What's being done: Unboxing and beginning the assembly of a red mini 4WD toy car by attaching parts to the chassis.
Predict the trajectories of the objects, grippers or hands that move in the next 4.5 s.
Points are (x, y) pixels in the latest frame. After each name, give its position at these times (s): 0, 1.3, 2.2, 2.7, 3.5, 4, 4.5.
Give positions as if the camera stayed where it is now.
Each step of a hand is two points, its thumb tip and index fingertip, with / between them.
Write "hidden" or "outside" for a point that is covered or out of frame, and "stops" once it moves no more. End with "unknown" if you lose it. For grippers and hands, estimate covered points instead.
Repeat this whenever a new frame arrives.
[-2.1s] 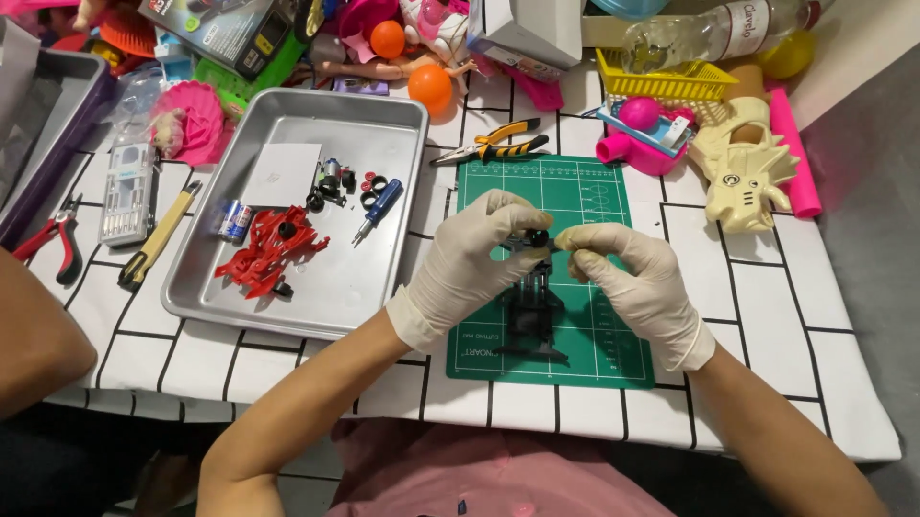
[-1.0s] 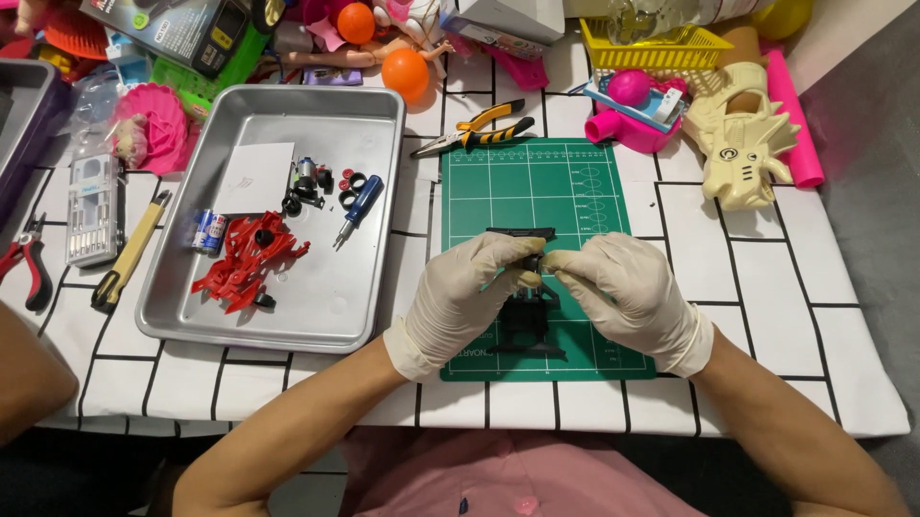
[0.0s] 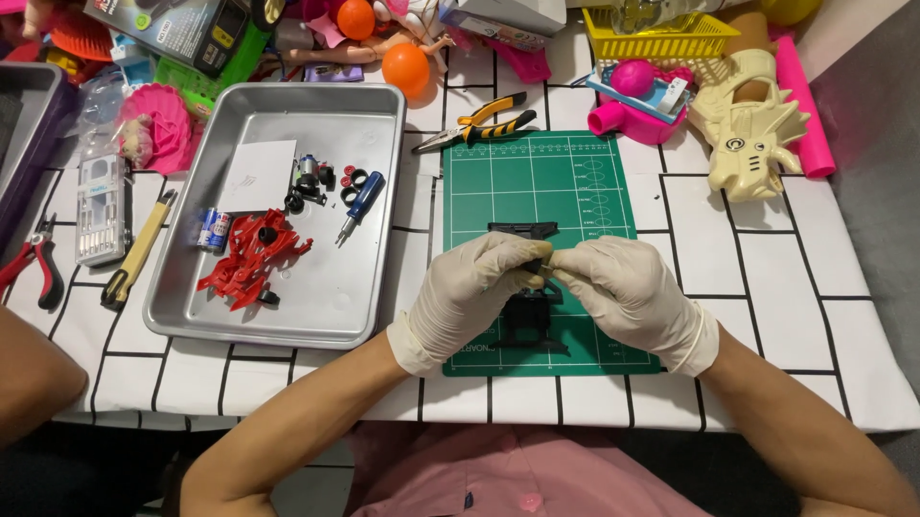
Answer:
left hand: (546, 269)/(545, 238) (541, 262)/(544, 235) (532, 260)/(537, 244) (526, 265)/(531, 257) (538, 265)/(541, 241) (550, 270)/(550, 244) (547, 272)/(549, 244)

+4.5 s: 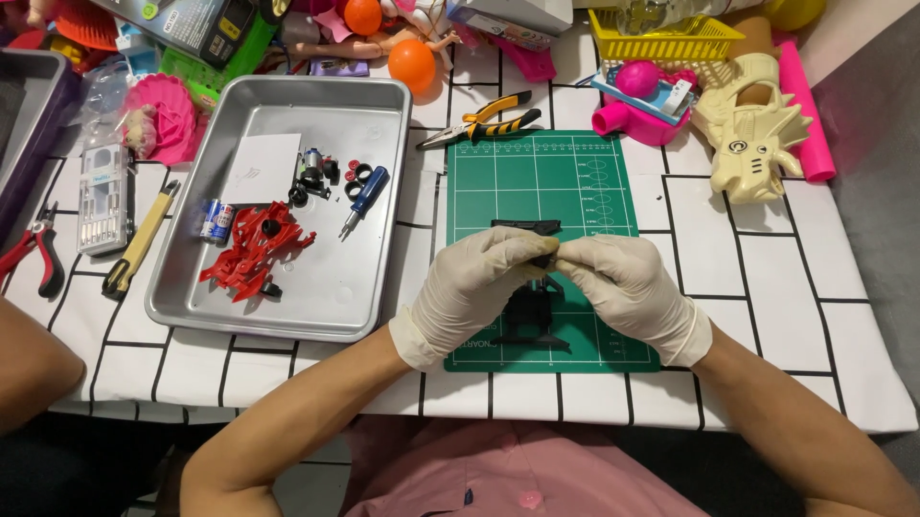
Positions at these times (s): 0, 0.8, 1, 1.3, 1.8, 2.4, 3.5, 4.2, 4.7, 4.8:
left hand: (551, 267)/(554, 239) (547, 267)/(550, 244) (550, 264)/(551, 240) (539, 252)/(541, 227) (543, 259)/(537, 241) (544, 259)/(548, 236) (543, 262)/(536, 242) stops

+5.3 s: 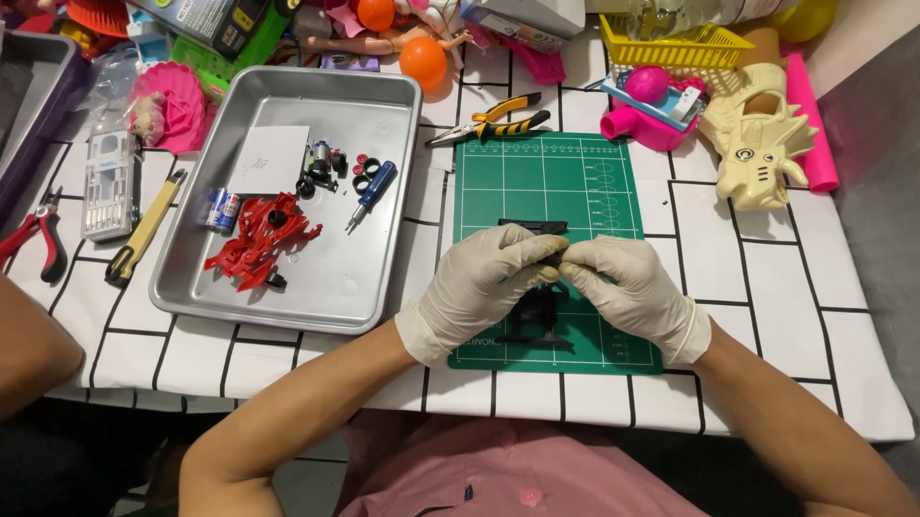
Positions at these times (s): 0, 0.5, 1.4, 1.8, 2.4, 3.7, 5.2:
small black wheel hub with axle: (552, 258) (555, 259) (550, 256) (555, 256) (556, 263) (562, 259) (580, 249)
black rubber tire: (339, 162) (339, 162) (339, 162) (339, 162) (339, 162) hidden (594, 242)
left hand: (556, 260)/(558, 235) (558, 259)/(561, 228) (551, 262)/(549, 240) (553, 257)/(560, 234) (552, 255)/(563, 230) (330, 149)/(353, 144) (576, 248)/(579, 218)
right hand: (562, 262)/(556, 267) (566, 257)/(555, 261) (564, 262)/(552, 260) (568, 259)/(558, 257) (569, 263)/(560, 275) (568, 270)/(555, 261) (585, 250)/(577, 250)

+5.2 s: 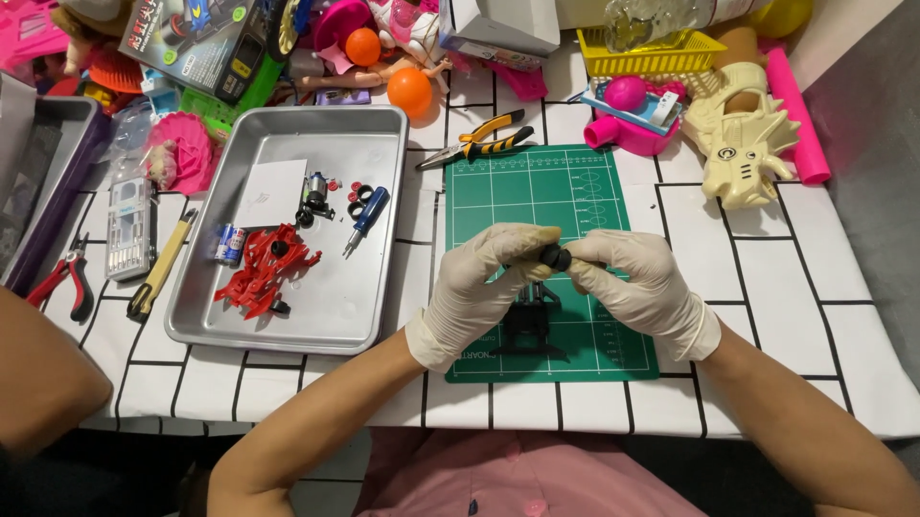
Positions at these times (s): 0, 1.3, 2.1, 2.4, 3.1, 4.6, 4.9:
left hand: (553, 259)/(552, 230) (556, 261)/(547, 244) (554, 262)/(549, 256) (555, 261)/(548, 254) (549, 259)/(548, 257) stops

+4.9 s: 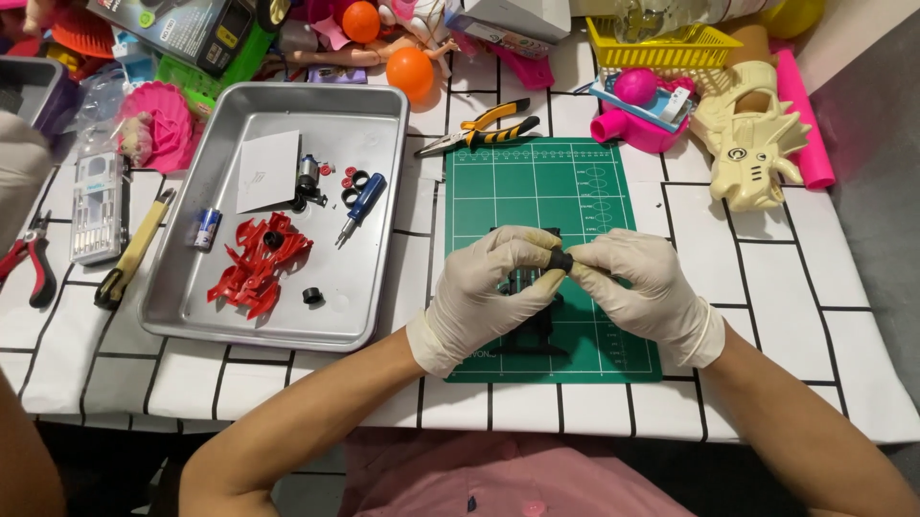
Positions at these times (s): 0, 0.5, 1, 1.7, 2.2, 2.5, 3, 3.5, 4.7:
left hand: (567, 268)/(561, 260) (568, 259)/(553, 254) (576, 258)/(564, 226) (572, 269)/(572, 235) (574, 274)/(575, 242) (573, 277)/(575, 244) (574, 274)/(571, 237) (570, 279)/(568, 242) (560, 263)/(563, 223)

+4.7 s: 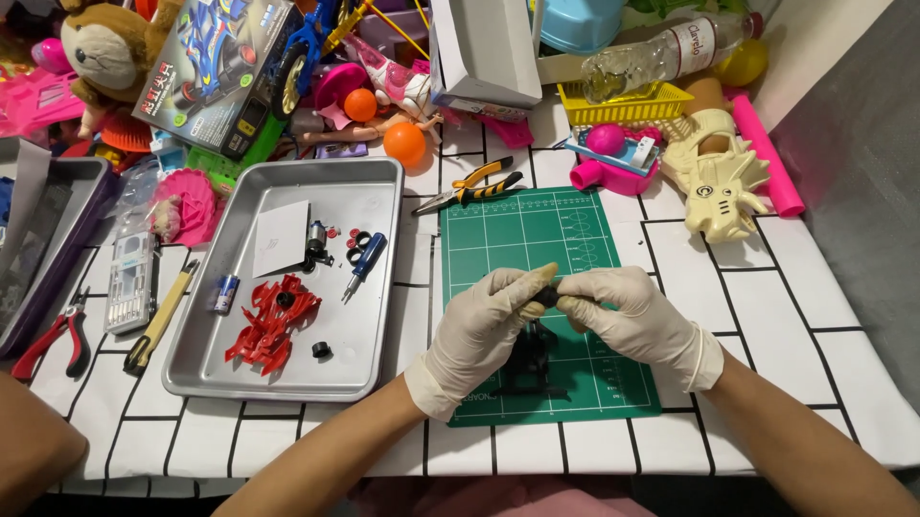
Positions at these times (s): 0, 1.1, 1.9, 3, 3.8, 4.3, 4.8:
left hand: (541, 306)/(541, 269) (552, 313)/(546, 288) (550, 310)/(540, 283) stops
right hand: (557, 298)/(543, 299) (546, 308)/(537, 294) (554, 298)/(545, 287) (551, 296)/(544, 277) (556, 307)/(541, 301) stops

